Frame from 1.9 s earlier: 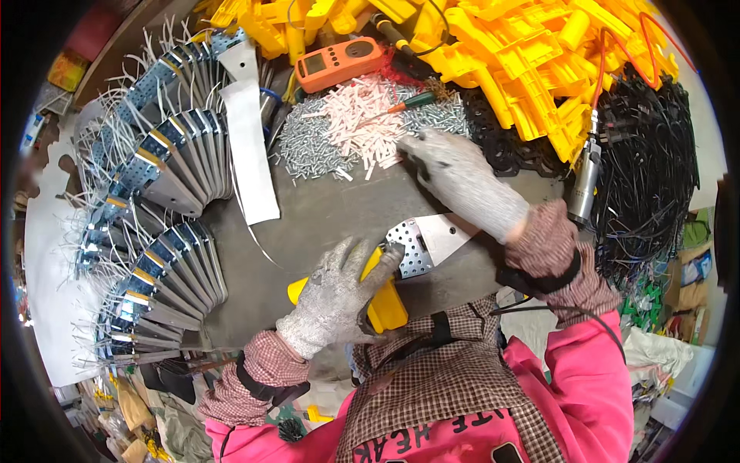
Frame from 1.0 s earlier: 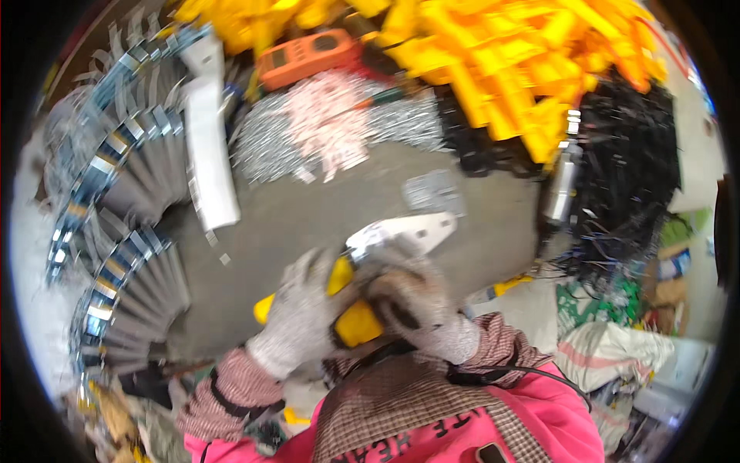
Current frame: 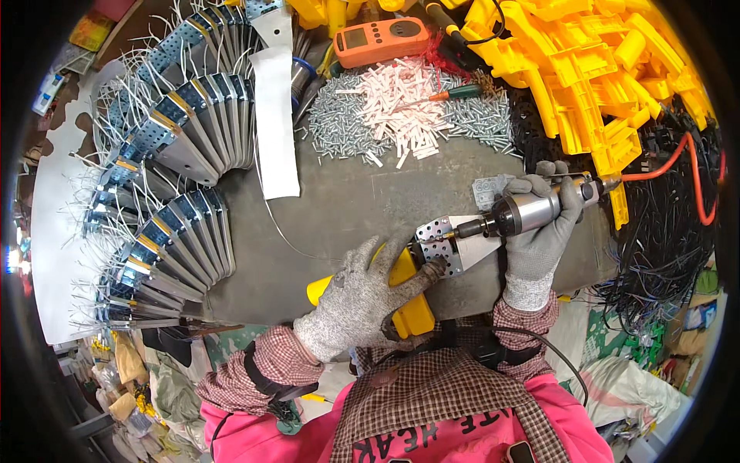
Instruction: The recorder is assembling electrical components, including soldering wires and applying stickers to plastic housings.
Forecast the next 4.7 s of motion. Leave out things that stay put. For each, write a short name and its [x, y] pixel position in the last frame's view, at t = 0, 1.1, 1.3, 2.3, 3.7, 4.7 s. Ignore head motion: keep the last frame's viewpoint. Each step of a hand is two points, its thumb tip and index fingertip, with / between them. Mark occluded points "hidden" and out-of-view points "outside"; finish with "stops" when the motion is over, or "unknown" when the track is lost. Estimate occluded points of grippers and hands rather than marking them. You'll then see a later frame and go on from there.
yellow plastic housing with metal heating plate: [412, 260] [412, 262] [416, 259] [432, 246] [409, 282] [409, 282]
silver pneumatic screwdriver: [532, 211] [531, 230] [535, 228] [611, 178] stops
left hand: [411, 332]/[433, 266] [406, 322]/[420, 259] [420, 326]/[424, 256] [424, 154]/[425, 151] [377, 221]/[384, 210] [368, 242]/[376, 232]
right hand: [566, 183]/[562, 168] [575, 200]/[567, 183] [578, 200]/[571, 182] [487, 274]/[456, 258] unknown

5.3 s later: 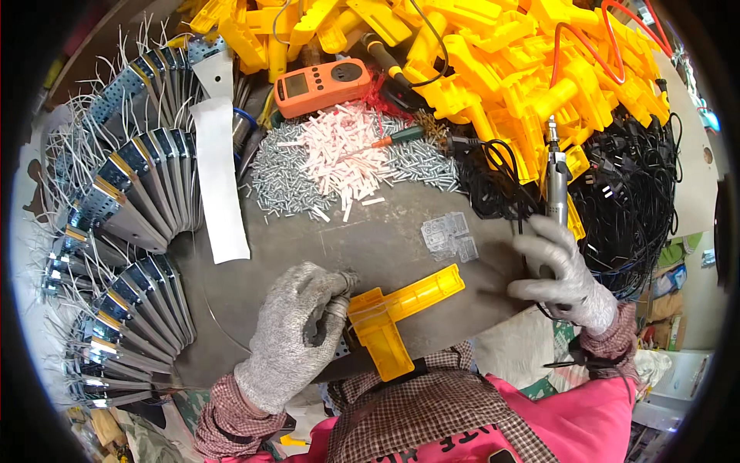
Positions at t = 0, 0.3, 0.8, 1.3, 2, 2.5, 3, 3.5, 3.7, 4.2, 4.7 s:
small pale pink insulating sleeve: hidden [325, 288] hidden hidden hidden hidden [394, 194] [395, 217] [391, 225] [391, 238] [388, 266]
left hand: [334, 302]/[343, 291] [336, 291]/[344, 258] [453, 275]/[462, 259] [345, 221]/[356, 206] [352, 237]/[353, 220] [366, 246]/[370, 223] [367, 207]/[367, 189] [370, 215]/[372, 185] [369, 205]/[369, 176] [335, 179]/[340, 165] [363, 244]/[377, 226]
right hand: [531, 293]/[518, 291] [533, 278]/[514, 263] [469, 260]/[448, 211] [397, 225]/[396, 210] [399, 239]/[398, 229] [397, 236]/[386, 222] [421, 193]/[401, 189] [413, 201]/[400, 204] [407, 206]/[398, 206] [397, 221]/[396, 236] [394, 243]/[396, 249]

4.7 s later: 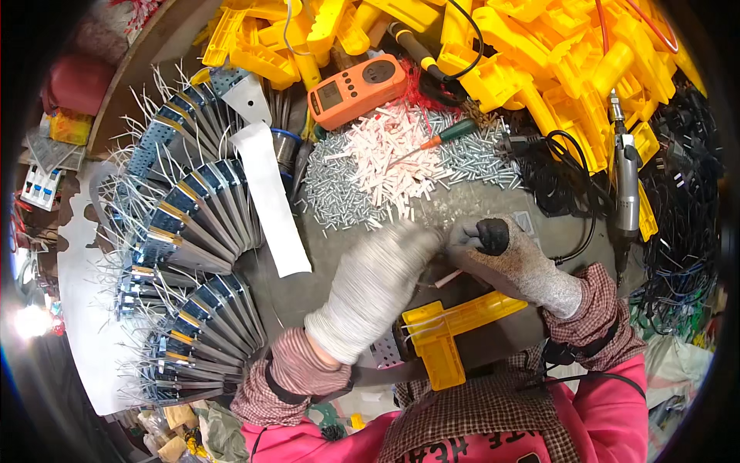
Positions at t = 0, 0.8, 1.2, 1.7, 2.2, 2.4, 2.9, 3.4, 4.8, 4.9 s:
black power cord with plug: [561, 176] [556, 178] [559, 177] [558, 179] [558, 177] [557, 179] [563, 184] [562, 179] [556, 188] [553, 189]
small pale pink insulating sleeve: [447, 279] [435, 282] [440, 286] [440, 272] [439, 258] [459, 239] hidden hidden hidden hidden
small pale pink insulating sleeve: hidden hidden [409, 252] [428, 250] [447, 247] hidden hidden hidden hidden hidden
left hand: [423, 257]/[437, 237] [402, 254]/[400, 236] [419, 260]/[417, 244] [426, 264]/[433, 250] [425, 252]/[426, 239] [377, 219]/[376, 210] [339, 276]/[332, 286] [411, 102]/[394, 97] [433, 261]/[431, 250] [433, 256]/[430, 240]
right hand: [454, 255]/[456, 261] [444, 263]/[445, 272] [445, 266]/[441, 272] [457, 252]/[440, 239] [451, 261]/[431, 231] [465, 229]/[457, 237] [469, 207]/[457, 209] [464, 207]/[453, 226] [455, 240]/[457, 242] [455, 246]/[461, 243]

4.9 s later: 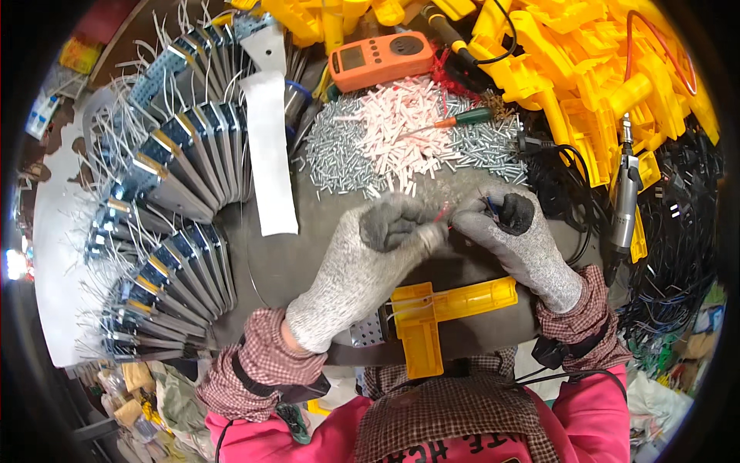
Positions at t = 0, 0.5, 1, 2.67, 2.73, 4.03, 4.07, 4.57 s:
black power cord with plug: [562, 188] [559, 191] [560, 195] [541, 207] [541, 206] [524, 210] [526, 211] [550, 203]
red indicator light with leads: [442, 215] hidden hidden [403, 271] [403, 270] [400, 272] [402, 270] hidden
left hand: [435, 230]/[433, 214] [421, 332]/[418, 311] [411, 303]/[411, 289] [410, 273]/[408, 253] [411, 272]/[410, 252] [408, 278]/[410, 238] [409, 277]/[413, 237] [411, 273]/[418, 256]
right hand: [457, 225]/[462, 225] [447, 300]/[434, 285] [441, 254]/[436, 243] [432, 264]/[430, 251] [431, 264]/[428, 249] [437, 277]/[427, 251] [438, 279]/[428, 251] [441, 272]/[438, 258]

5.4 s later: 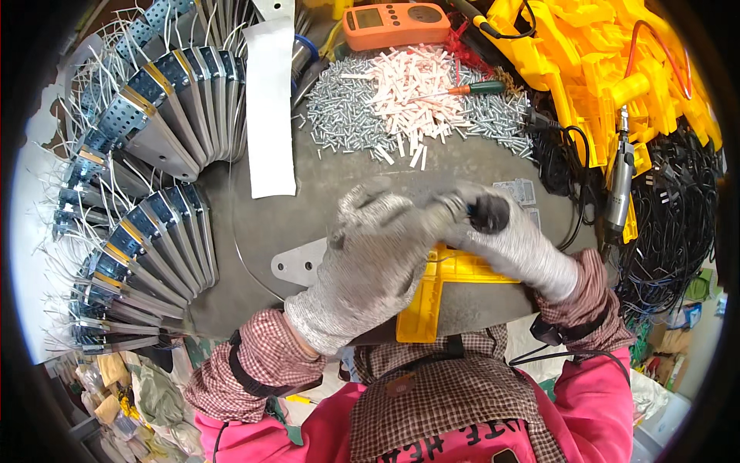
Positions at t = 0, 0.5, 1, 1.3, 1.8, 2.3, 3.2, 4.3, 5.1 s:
small pale pink insulating sleeve: hidden [422, 211] [429, 219] [427, 193] stops
red indicator light with leads: hidden [402, 201] [417, 215] [426, 224] [443, 241] [436, 240] [425, 239] hidden hidden
left hand: [422, 245]/[454, 217] [355, 224]/[336, 150] [413, 277]/[433, 268] [416, 262]/[435, 239] [426, 259]/[410, 205] [424, 246]/[424, 216] [429, 249]/[438, 216] [423, 249]/[448, 216] [419, 250]/[443, 207]
right hand: [441, 240]/[434, 225] [440, 213]/[439, 213] [440, 212]/[432, 213] [496, 221]/[479, 200] [459, 214]/[447, 199] [454, 244]/[450, 226] [449, 243]/[445, 230] [447, 241]/[442, 219] [444, 232]/[445, 223]

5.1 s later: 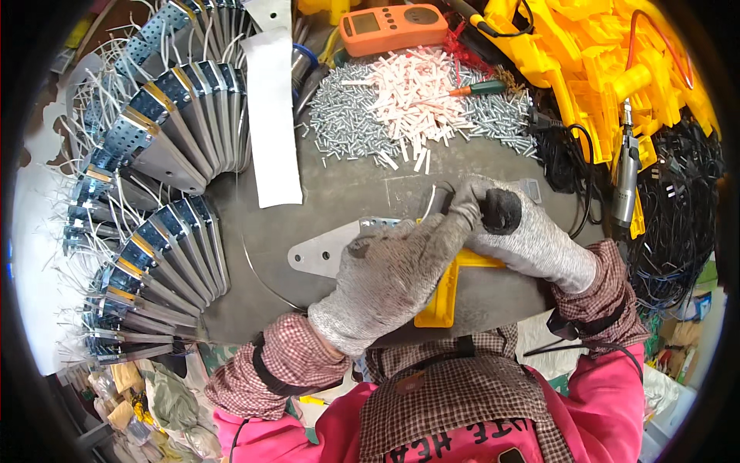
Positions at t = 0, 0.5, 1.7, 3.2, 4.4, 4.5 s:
black and yellow soldering iron: [475, 20] [475, 20] [475, 20] [526, 67] [503, 75] [503, 75]
thin silver solder wire: [245, 243] [245, 243] [242, 261] [313, 187] stops
left hand: [430, 252]/[452, 209] [425, 324]/[449, 281] [281, 369]/[296, 347] [422, 220]/[417, 189] [426, 216]/[421, 175] [428, 215]/[422, 173]
right hand: [453, 234]/[454, 225] [521, 384]/[519, 354] [588, 200]/[572, 176] outside/[505, 14] [508, 4]/[487, 21] [506, 4]/[485, 20]

